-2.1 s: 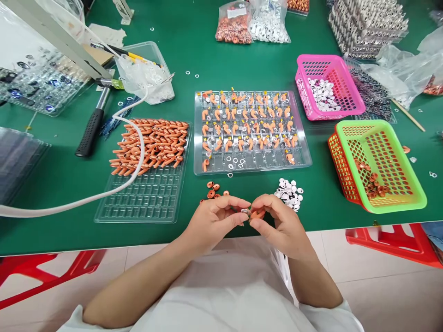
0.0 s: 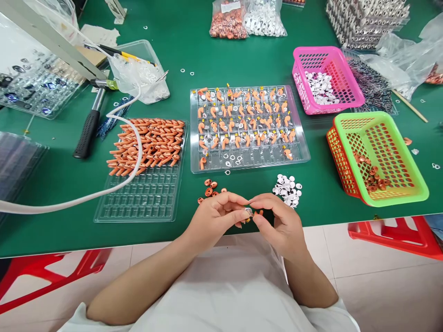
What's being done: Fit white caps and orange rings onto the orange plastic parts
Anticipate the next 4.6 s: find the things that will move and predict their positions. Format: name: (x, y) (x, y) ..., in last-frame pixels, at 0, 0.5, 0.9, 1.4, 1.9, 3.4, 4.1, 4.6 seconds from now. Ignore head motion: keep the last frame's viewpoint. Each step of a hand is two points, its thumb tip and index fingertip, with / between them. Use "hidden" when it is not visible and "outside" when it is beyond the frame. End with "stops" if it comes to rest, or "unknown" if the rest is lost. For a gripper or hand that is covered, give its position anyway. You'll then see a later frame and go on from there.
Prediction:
small orange ring cap: hidden hidden (221, 201) (222, 201) (223, 192) (245, 203) (248, 208) (249, 208)
left hand: (252, 212)/(248, 206) (247, 213)/(245, 208) (219, 205)/(222, 198) (220, 201)/(224, 205) (223, 196)/(225, 199) (245, 206)/(249, 201) (247, 209)/(255, 206) (246, 210)/(256, 206)

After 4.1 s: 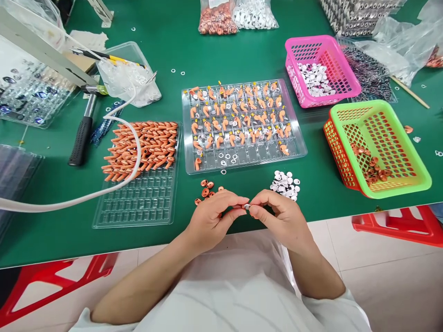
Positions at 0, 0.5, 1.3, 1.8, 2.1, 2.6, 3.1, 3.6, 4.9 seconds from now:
orange plastic earbud-shaped part with small circuit: (249, 207) (249, 207) (244, 204) (250, 207) (250, 207) (246, 209) (244, 211) (247, 207) (244, 233)
left hand: (243, 208)/(251, 204) (243, 209)/(252, 205) (238, 211)/(244, 205) (243, 207)/(242, 201) (244, 213)/(245, 209) (240, 211)/(242, 211) (235, 212)/(242, 213) (243, 208)/(245, 204) (246, 236)/(250, 233)
right hand: (251, 207)/(251, 212) (250, 206)/(252, 214) (245, 206)/(246, 209) (248, 212)/(246, 207) (249, 208)/(247, 204) (249, 210)/(248, 210) (248, 211)/(246, 212) (254, 209)/(248, 207) (247, 228)/(238, 232)

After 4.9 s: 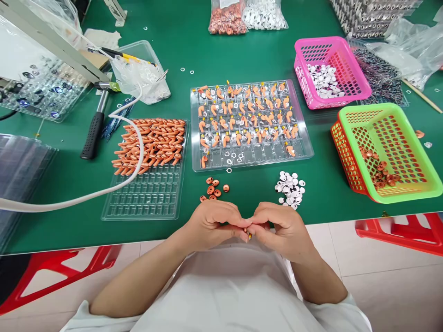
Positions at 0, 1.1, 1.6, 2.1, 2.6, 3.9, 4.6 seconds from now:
orange plastic earbud-shaped part with small circuit: (248, 231) (258, 206) (260, 212) (260, 213) (256, 224) (257, 203) (257, 200)
small orange ring cap: hidden (250, 209) (250, 215) (250, 222) (250, 230) (254, 213) (256, 211)
left hand: (251, 235)/(255, 232) (253, 207)/(252, 205) (251, 209)/(256, 213) (255, 215)/(257, 217) (255, 229)/(257, 220) (258, 207)/(260, 200) (258, 203)/(260, 197)
right hand: (251, 227)/(243, 230) (266, 207)/(259, 204) (266, 208)/(260, 205) (266, 208)/(263, 203) (259, 217)/(255, 201) (268, 208)/(263, 206) (267, 207)/(261, 204)

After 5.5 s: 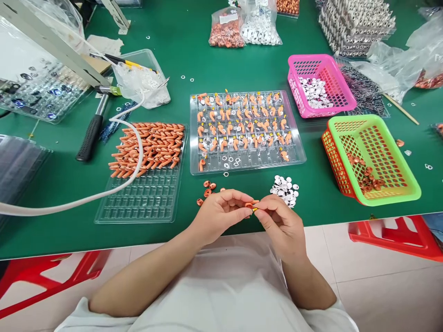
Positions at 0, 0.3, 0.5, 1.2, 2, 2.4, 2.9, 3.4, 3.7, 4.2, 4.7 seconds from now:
left hand: (255, 212)/(252, 203) (250, 206)/(252, 201) (250, 204)/(254, 200) (249, 206)/(255, 201) (249, 213)/(259, 207) (248, 211)/(255, 207) (244, 211)/(252, 205) stops
right hand: (259, 212)/(255, 210) (255, 214)/(250, 212) (255, 213)/(251, 212) (257, 213)/(251, 211) (256, 209)/(256, 213) (255, 211)/(250, 212) (251, 210)/(252, 214) (252, 210)/(253, 216) stops

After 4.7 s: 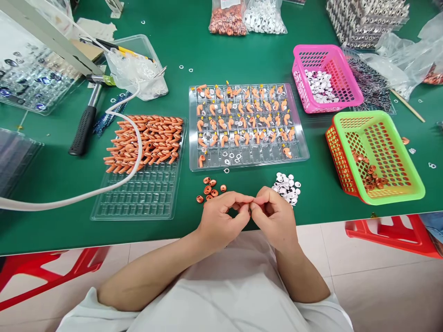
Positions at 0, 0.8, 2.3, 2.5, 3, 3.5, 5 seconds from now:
orange plastic earbud-shaped part with small circuit: (251, 203) (249, 202) (255, 192) (255, 193) (254, 193) (254, 191) (253, 216)
small orange ring cap: hidden hidden (252, 202) (254, 203) (251, 202) hidden (251, 224)
left hand: (246, 205)/(254, 202) (246, 205)/(255, 201) (246, 200)/(258, 197) (248, 199)/(259, 198) (245, 201)/(258, 197) (244, 212)/(262, 194) (246, 220)/(256, 221)
right hand: (253, 204)/(256, 209) (253, 204)/(255, 210) (252, 207)/(252, 203) (255, 207)/(253, 202) (254, 207)/(250, 201) (256, 204)/(252, 196) (257, 225)/(256, 214)

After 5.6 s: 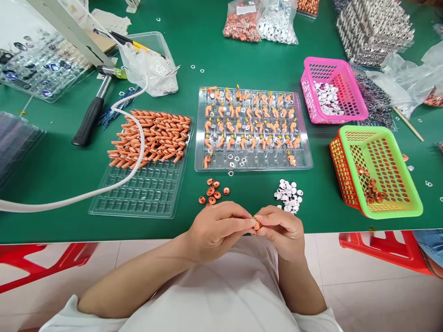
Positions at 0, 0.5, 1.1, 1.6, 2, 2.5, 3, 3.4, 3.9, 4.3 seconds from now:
orange plastic earbud-shaped part with small circuit: (257, 223) (255, 222) (253, 220) (253, 220) (254, 216) (255, 214) (254, 215) stops
left hand: (248, 226)/(258, 229) (246, 225)/(256, 228) (240, 223)/(254, 225) (240, 224)/(255, 223) (246, 222)/(255, 223) (246, 219)/(255, 220) (251, 222)/(256, 211) (255, 224)/(257, 210) (253, 217)/(248, 208) (253, 217)/(253, 211)
right hand: (260, 231)/(260, 222) (257, 232)/(258, 220) (254, 229)/(254, 219) (255, 227)/(252, 219) (255, 225)/(253, 213) (257, 221)/(254, 212) (258, 222)/(251, 217) (256, 224)/(249, 216) (257, 222)/(251, 209) (258, 220)/(250, 215)

